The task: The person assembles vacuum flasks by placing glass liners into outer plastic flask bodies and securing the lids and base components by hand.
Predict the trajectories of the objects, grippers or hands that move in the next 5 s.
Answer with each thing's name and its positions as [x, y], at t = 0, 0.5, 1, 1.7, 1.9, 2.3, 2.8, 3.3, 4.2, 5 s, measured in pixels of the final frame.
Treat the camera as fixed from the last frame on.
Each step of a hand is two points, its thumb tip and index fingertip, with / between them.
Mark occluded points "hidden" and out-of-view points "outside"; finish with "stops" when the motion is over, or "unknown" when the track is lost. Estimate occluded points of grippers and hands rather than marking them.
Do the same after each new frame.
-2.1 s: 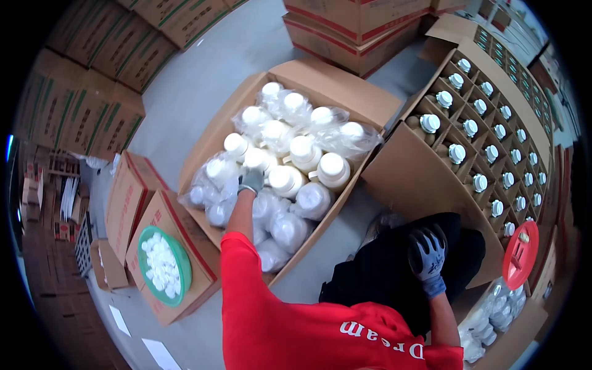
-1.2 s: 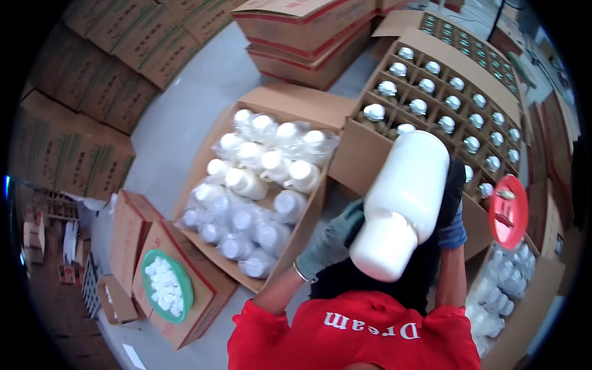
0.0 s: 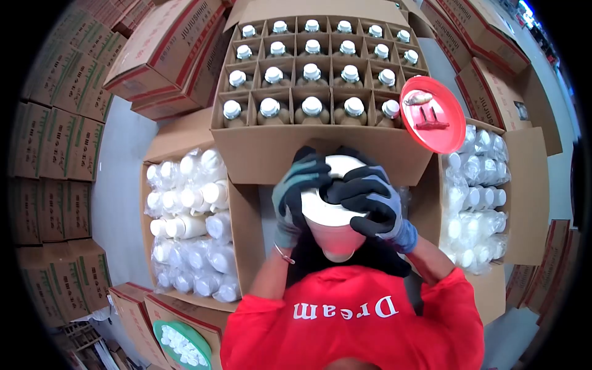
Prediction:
white flask body with handle: [333, 215] [336, 218] [331, 218] [331, 218] [331, 218] [331, 218] [331, 218] [331, 218] [286, 235] [272, 224]
white flask base cap: [335, 185] [335, 182] [325, 182] [319, 144] [309, 124] [327, 125] [295, 83] [302, 85] [314, 88] [314, 88]
white flask cup lid: [339, 252] [334, 263] [334, 267] [334, 267] [334, 267] [334, 267] [334, 267] [334, 267] [361, 251] [350, 260]
silver glass liner with white stopper: [352, 113] [352, 113] [352, 113] [352, 113] [352, 113] [352, 113] [352, 115] [322, 101] hidden [296, 212]
left hand: [311, 192]/[324, 176] [306, 163]/[321, 167] [284, 190]/[290, 178] [289, 144]/[308, 138] [273, 117]/[310, 114] [334, 164]/[344, 128] [330, 105]/[321, 79] [273, 103]/[290, 92] [283, 238]/[277, 217] [296, 236]/[281, 206]
right hand: [352, 224]/[349, 205] [352, 185]/[350, 183] [366, 186]/[361, 168] [344, 141]/[343, 114] [323, 150]/[307, 116] [328, 135]/[311, 118] [354, 121]/[345, 97] [350, 137]/[361, 95] [362, 271]/[363, 228] [300, 240]/[296, 182]

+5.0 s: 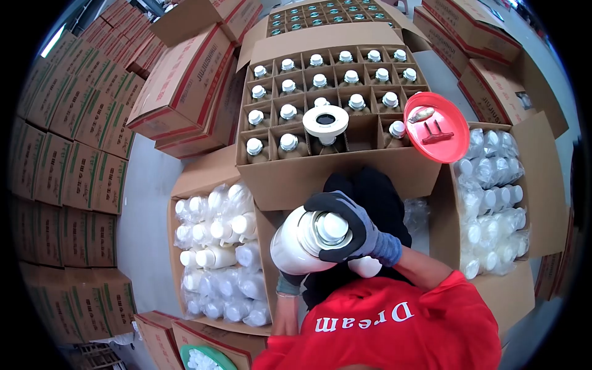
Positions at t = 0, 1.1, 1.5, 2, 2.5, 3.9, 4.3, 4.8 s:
white flask body with handle: [298, 244] [309, 242] [309, 239] [315, 211] [348, 233] [381, 260] [389, 247] [398, 223]
white flask base cap: [326, 120] [326, 120] [326, 120] [326, 120] [322, 117] [411, 254] [421, 242] [434, 222]
white flask cup lid: [365, 266] [353, 246] [358, 246] [375, 214] [355, 267] [340, 272] [338, 254] [333, 223]
silver glass liner with white stopper: [319, 233] hidden hidden hidden [343, 214] hidden hidden hidden
left hand: [321, 257]/[305, 231] [300, 251]/[298, 234] [301, 247]/[300, 226] [294, 214]/[294, 197] [348, 194]/[342, 181] [359, 241]/[359, 241] [364, 247]/[369, 234] [380, 230]/[393, 217]
right hand: [322, 253]/[315, 204] [366, 243]/[358, 222] [377, 263]/[358, 260] [372, 237]/[368, 204] [341, 126]/[334, 109] [410, 267]/[423, 250] [410, 232]/[399, 219] [409, 227]/[412, 197]

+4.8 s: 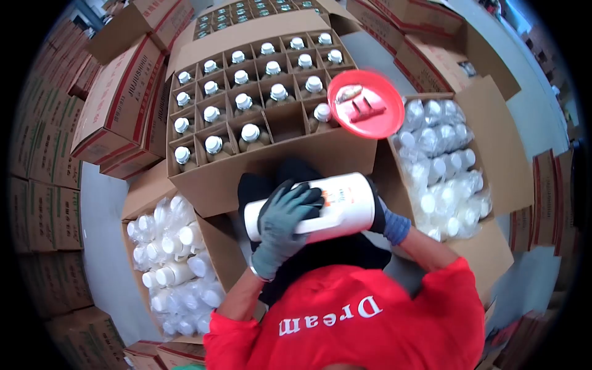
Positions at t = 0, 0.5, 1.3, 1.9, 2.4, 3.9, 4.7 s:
white flask body with handle: [328, 208] [320, 211] [305, 199] [264, 206] [262, 225] [306, 256] [306, 256]
white flask base cap: [369, 201] [358, 191] [341, 179] [275, 183] [283, 211] hidden [319, 283]
white flask cup lid: [256, 220] [271, 244] [240, 223] [240, 245] hidden [285, 222] [285, 222]
red two-pronged wrench: [367, 113] [367, 113] [367, 113] [341, 98] [313, 220] [365, 106] [365, 106]
clear plastic bag: hidden hidden hidden hidden hidden [371, 195] [310, 206]
left hand: [308, 219]/[318, 204] [288, 201]/[297, 191] [273, 197]/[275, 182] [234, 200]/[239, 193] [247, 197]/[255, 196] [337, 185]/[340, 167] [261, 234]/[262, 222]
right hand: [345, 210]/[343, 179] [350, 179]/[348, 151] [335, 172]/[322, 151] [338, 121]/[333, 105] [311, 207]/[290, 212] [368, 201]/[370, 198] [317, 246]/[323, 219]

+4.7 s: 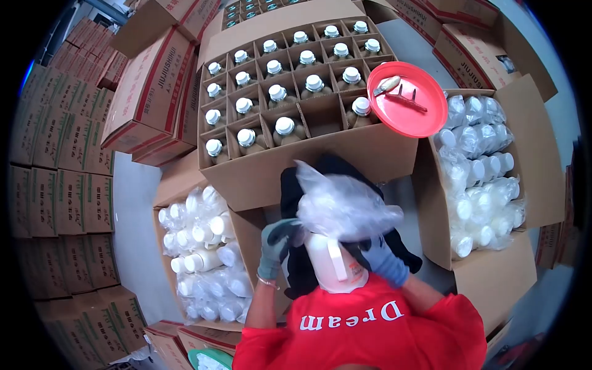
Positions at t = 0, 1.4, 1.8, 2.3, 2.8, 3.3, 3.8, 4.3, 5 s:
white flask body with handle: [337, 262] [330, 255] [436, 185] [482, 169] [473, 170] stops
white flask base cap: [345, 287] hidden [473, 201] hidden hidden hidden hidden hidden hidden
white flask cup lid: [319, 233] [298, 203] [396, 150] [489, 161] [479, 168] stops
clear plastic bag: [344, 208] [319, 243] [425, 176] [482, 167] [473, 170] stops
lavender flask body with handle: [469, 172] [474, 173] [475, 170] [530, 232] [346, 209] [328, 233] [322, 240] [329, 223] [329, 223]
lavender flask base cap: hidden hidden hidden hidden [333, 171] [317, 200] [306, 208] [302, 188] [259, 137]
lavender flask cup lid: [477, 170] [485, 169] [490, 163] [530, 272] [385, 267] [337, 276] [333, 272] [327, 267] hidden
left hand: [291, 234]/[293, 222] [293, 259]/[296, 247] [405, 212]/[411, 204] [477, 191]/[471, 185] [306, 162]/[332, 163] [274, 200]/[296, 190] [269, 213]/[281, 195] [239, 204]/[261, 188] [251, 153]/[262, 132]
right hand: [348, 249]/[356, 222] [478, 181]/[475, 180] [474, 181]/[474, 180] [511, 263]/[517, 258] [396, 237]/[396, 212] [351, 211]/[345, 187] [342, 217]/[327, 200] [348, 183]/[340, 164] [283, 162]/[259, 121]

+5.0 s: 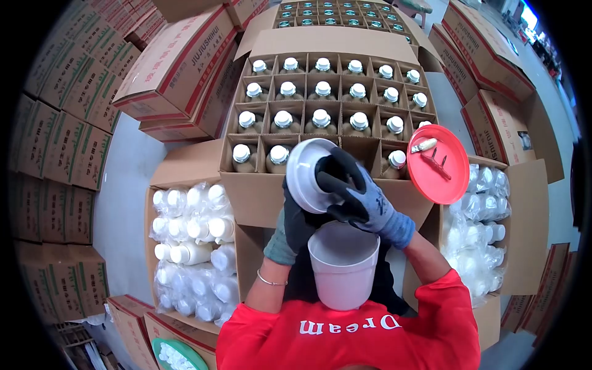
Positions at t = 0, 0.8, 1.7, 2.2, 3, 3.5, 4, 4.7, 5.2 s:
silver glass liner with white stopper: [394, 164] [394, 164] [394, 162] [406, 102] [280, 253] [290, 266] [300, 280] [309, 263] [310, 257]
lavender flask body with handle: [343, 266] [343, 266] [343, 266] [343, 266] [312, 280] [291, 268] [285, 288] [277, 267] [280, 263]
lavender flask base cap: [314, 176] [354, 172] [312, 138] stops
lavender flask cup lid: hidden hidden hidden hidden [358, 307] [367, 292] [347, 312] [339, 298] [358, 293]
left hand: [309, 195]/[316, 170] [365, 212]/[380, 183] [421, 200]/[432, 195] [410, 187]/[418, 173] [285, 265]/[275, 236] [288, 283]/[282, 262] [301, 290]/[293, 257] [282, 281]/[276, 257] [285, 278]/[281, 256]
right hand: [333, 209]/[328, 167] [356, 180]/[345, 163] [391, 162]/[385, 153] [433, 113]/[444, 80] [362, 306]/[377, 271] [365, 307]/[355, 303] [318, 306]/[301, 260] [326, 292]/[327, 253] [366, 302]/[350, 274]

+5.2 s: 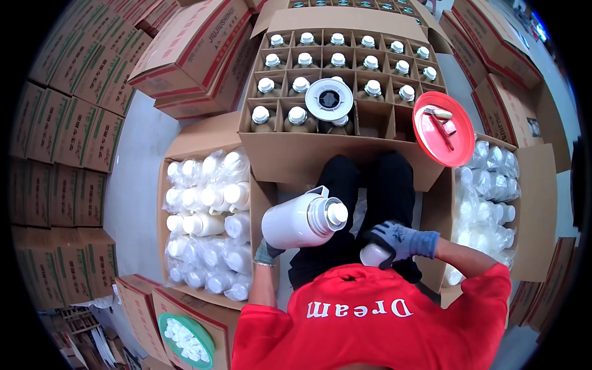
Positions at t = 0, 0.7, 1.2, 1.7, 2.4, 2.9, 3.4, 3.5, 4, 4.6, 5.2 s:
silver glass liner with white stopper: [327, 216] hidden hidden [354, 201] [354, 201] [354, 201] hidden hidden hidden hidden hidden
lavender flask body with handle: [296, 222] [310, 215] [355, 220] [353, 218] [353, 218] [353, 218] [359, 227] [360, 227] [359, 222] [365, 228] [371, 255]
lavender flask base cap: [329, 99] [329, 99] [329, 99] [327, 115] [335, 128] [357, 141] [362, 192] [366, 196] [364, 188] [374, 195] [406, 252]
lavender flask cup lid: [375, 254] [364, 214] [351, 261] [352, 261] [352, 261] [352, 261] [352, 262] [351, 260] [355, 260] [350, 261] [321, 265]
left hand: [300, 238]/[298, 215] [297, 225]/[295, 206] [368, 200]/[357, 192] [321, 130]/[323, 108] [323, 127]/[340, 119] [359, 167]/[360, 131] [356, 209]/[369, 181] [359, 211]/[374, 182] [364, 193]/[369, 177] [360, 200]/[363, 178] [362, 235]/[372, 229]
right hand: [383, 263]/[367, 232] [373, 238]/[370, 196] [358, 131]/[361, 109] [343, 109]/[345, 79] [365, 138]/[365, 110] [370, 135]/[362, 155] [373, 174]/[366, 169] [377, 175]/[371, 172] [369, 166]/[365, 168] [385, 193]/[374, 181] [408, 242]/[395, 226]

